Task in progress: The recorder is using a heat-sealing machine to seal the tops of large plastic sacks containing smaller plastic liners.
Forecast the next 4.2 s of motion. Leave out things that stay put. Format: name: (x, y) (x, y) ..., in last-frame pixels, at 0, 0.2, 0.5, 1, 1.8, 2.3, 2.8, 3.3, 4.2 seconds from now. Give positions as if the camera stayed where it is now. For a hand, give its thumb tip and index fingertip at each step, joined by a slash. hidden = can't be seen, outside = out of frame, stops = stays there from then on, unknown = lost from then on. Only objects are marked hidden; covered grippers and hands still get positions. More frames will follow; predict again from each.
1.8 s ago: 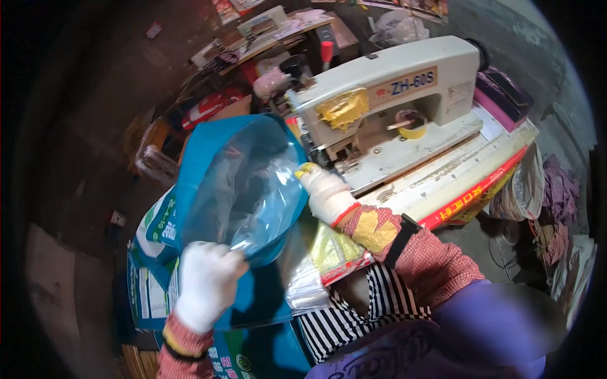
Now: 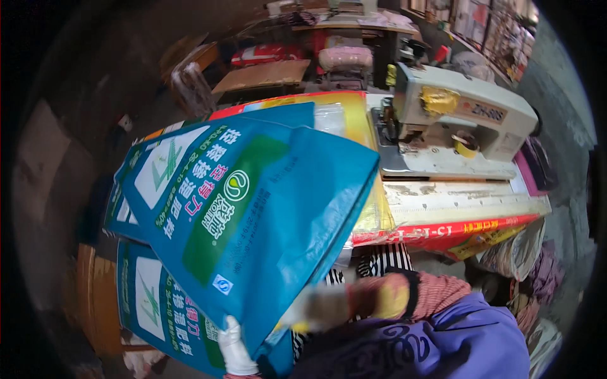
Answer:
teal fertilizer sack with clear liner: (251, 208) (249, 224) (223, 239) (218, 240) (161, 300) (196, 321) (203, 310) (233, 328) (233, 328)
teal fertilizer sack with clear liner: (285, 116) (285, 116) (285, 116) (285, 116) (285, 116) (285, 116) (285, 116) (285, 116) (239, 177)
left hand: (229, 317)/(232, 309) (212, 336)/(223, 327) (239, 351)/(239, 344) (220, 342)/(226, 335) (193, 359)/(194, 356) (248, 374)/outside (224, 364)/(230, 363) (227, 292)/(218, 283) (321, 212)/(317, 206)
right hand: (297, 328)/(281, 327) (330, 216)/(324, 207) (283, 208)/(283, 202) (351, 261)/(334, 260) (274, 245)/(262, 233) (274, 253)/(277, 244) (288, 247)/(289, 239) (320, 282)/(313, 278) (318, 183)/(329, 190)

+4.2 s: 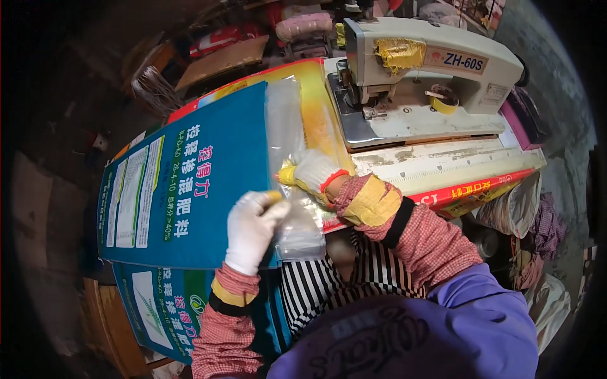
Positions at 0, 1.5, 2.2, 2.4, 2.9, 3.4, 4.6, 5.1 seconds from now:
teal fertilizer sack with clear liner: (194, 185) (190, 213) (194, 235) (190, 239) (188, 198) (223, 204) (277, 230) (288, 236)
left hand: (283, 205)/(277, 198) (150, 305)/(129, 293) (266, 147)/(277, 121) (245, 171)/(252, 165) (238, 27)/(238, 24) (280, 15)/(266, 19) (314, 94)/(320, 87) (321, 90)/(334, 82)
right hand: (275, 173)/(292, 176) (251, 116)/(234, 127) (228, 214)/(225, 208) (219, 241)/(220, 213) (228, 275)/(217, 263) (316, 231)/(319, 220) (386, 237)/(378, 228) (405, 227)/(402, 211)

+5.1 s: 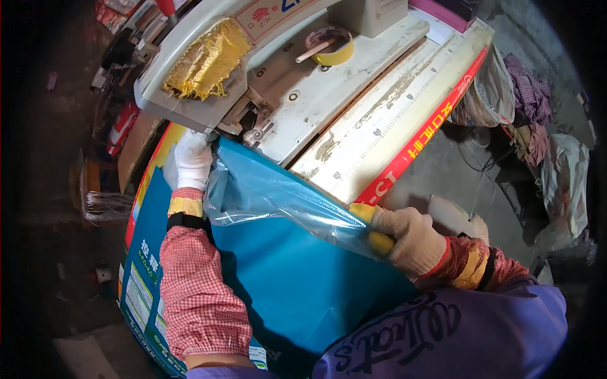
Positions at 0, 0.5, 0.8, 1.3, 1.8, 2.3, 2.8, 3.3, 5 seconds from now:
teal fertilizer sack with clear liner: (289, 261) (282, 261) (281, 253) (214, 231) (192, 192) (202, 231) (189, 239) (228, 236) (180, 193)
left hand: (205, 136)/(211, 119) (209, 158)/(210, 155) (217, 144)/(222, 140) (140, 112)/(146, 103) (333, 240)/(313, 203) (189, 199)/(177, 199) outside (344, 338)/(317, 336) (247, 316)/(213, 308)
right hand: (373, 237)/(361, 220) (367, 255)/(381, 249) (344, 239)/(375, 235) (254, 169)/(256, 166) (245, 171)/(238, 163) (216, 157)/(216, 163) (232, 186)/(238, 174) (270, 158)/(273, 153) (244, 157)/(248, 176)

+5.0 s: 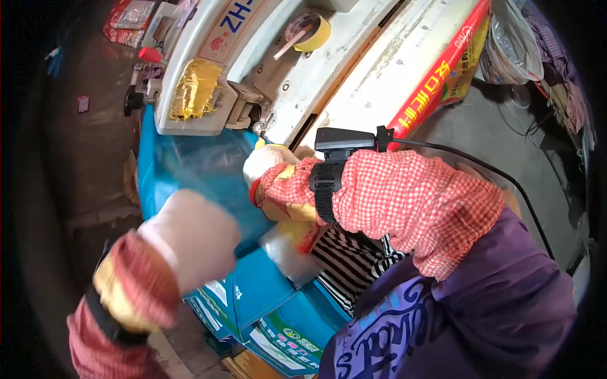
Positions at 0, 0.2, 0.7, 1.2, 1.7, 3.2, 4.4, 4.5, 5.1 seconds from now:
teal fertilizer sack with clear liner: (204, 180) (229, 200) (221, 209) (238, 197) (209, 202) (220, 195) (225, 197) (220, 202) (225, 207)
left hand: (242, 266)/(220, 259) (310, 308)/(300, 303) (356, 281)/(342, 280) (234, 223)/(233, 190) (365, 248)/(354, 248) (236, 202)/(232, 198) (248, 184)/(241, 182) (242, 190)/(236, 189) (254, 173)/(251, 166)
right hand: (262, 141)/(267, 157) (290, 160)/(281, 165) (282, 179)/(271, 185) (284, 157)/(272, 163) (273, 172)/(272, 163) (271, 169)/(259, 171) (238, 145)/(227, 138) (248, 165)/(232, 151) (294, 189)/(312, 176)

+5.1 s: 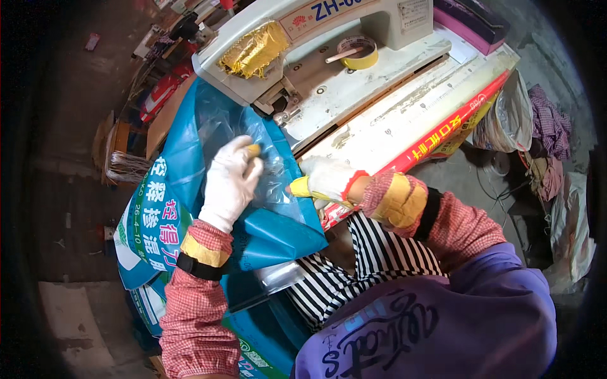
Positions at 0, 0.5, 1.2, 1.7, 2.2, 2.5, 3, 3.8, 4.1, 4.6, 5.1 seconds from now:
teal fertilizer sack with clear liner: (213, 189) (214, 192) (216, 186) (217, 180) (187, 152) (170, 139) (146, 219) (171, 252) (198, 255) (203, 248) (200, 263)
left hand: (258, 162)/(256, 155) (257, 167)/(253, 160) (275, 147)/(271, 146) (307, 254)/(292, 247) (274, 174)/(269, 171) (236, 186)/(230, 184) (110, 291)/(102, 293) (119, 279)/(125, 281) (159, 300)/(169, 304) (205, 326)/(208, 325) (233, 330)/(233, 326)
right hand: (292, 191)/(308, 184) (287, 192)/(274, 182) (290, 171)/(296, 184) (285, 176)/(300, 177) (289, 175)/(297, 174) (267, 174)/(252, 144) (204, 304)/(210, 290) (209, 98)/(165, 81) (271, 220)/(256, 183) (233, 166)/(225, 157) (291, 194)/(275, 183)

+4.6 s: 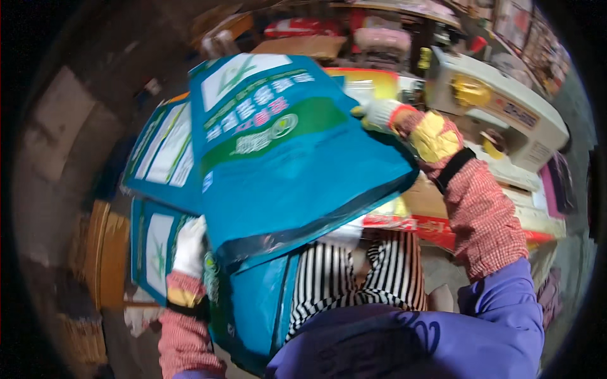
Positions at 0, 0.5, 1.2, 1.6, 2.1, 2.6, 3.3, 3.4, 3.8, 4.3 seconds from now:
teal fertilizer sack with clear liner: (289, 156) (272, 165) (274, 182) (293, 178) (290, 196) (293, 198) (283, 208) (270, 215) (264, 214) (216, 240)
left hand: (209, 218)/(212, 220) (227, 244)/(228, 241) (262, 280)/(271, 273) (259, 281)/(250, 266) (211, 275)/(226, 269) (240, 300)/(252, 295) (234, 311)/(241, 305) (234, 319)/(243, 315) (219, 316)/(216, 301) (158, 296)/(165, 293)
right hand: (370, 128)/(363, 117) (399, 183)/(391, 166) (274, 279)/(263, 273) (281, 296)/(276, 292) (355, 254)/(350, 241) (301, 201)/(300, 191) (319, 186)/(319, 181) (313, 184)/(314, 178) (375, 233)/(359, 221) (301, 198)/(292, 186)

